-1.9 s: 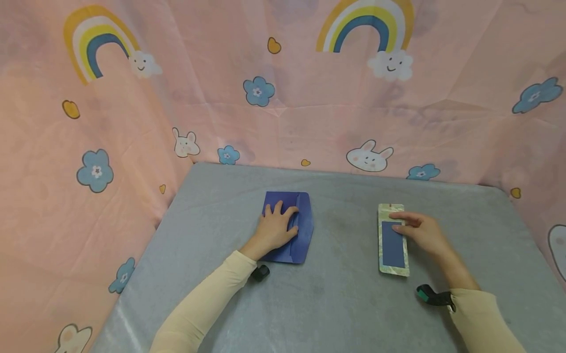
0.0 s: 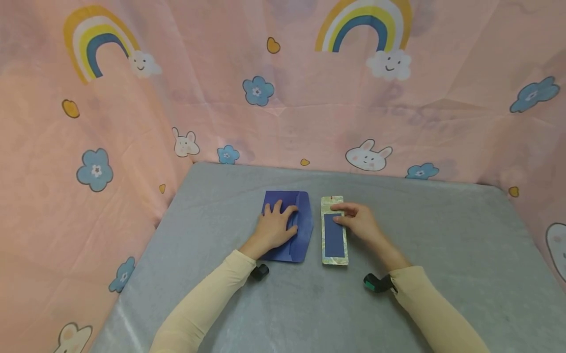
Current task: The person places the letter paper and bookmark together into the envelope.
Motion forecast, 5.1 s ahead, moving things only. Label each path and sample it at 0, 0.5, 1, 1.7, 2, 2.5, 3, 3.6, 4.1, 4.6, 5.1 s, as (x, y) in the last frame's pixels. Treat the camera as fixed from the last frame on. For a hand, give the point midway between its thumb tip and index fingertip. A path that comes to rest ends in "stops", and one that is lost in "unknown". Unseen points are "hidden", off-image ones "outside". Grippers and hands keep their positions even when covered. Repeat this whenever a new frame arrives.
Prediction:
green patterned letter paper with blue bookmark: (334, 230) (321, 228) (312, 227) (307, 226) (306, 227) (301, 227) stops
right hand: (339, 212) (326, 210) (318, 210) (315, 211) (314, 212) (309, 212) (310, 214) (320, 208) (319, 210) stops

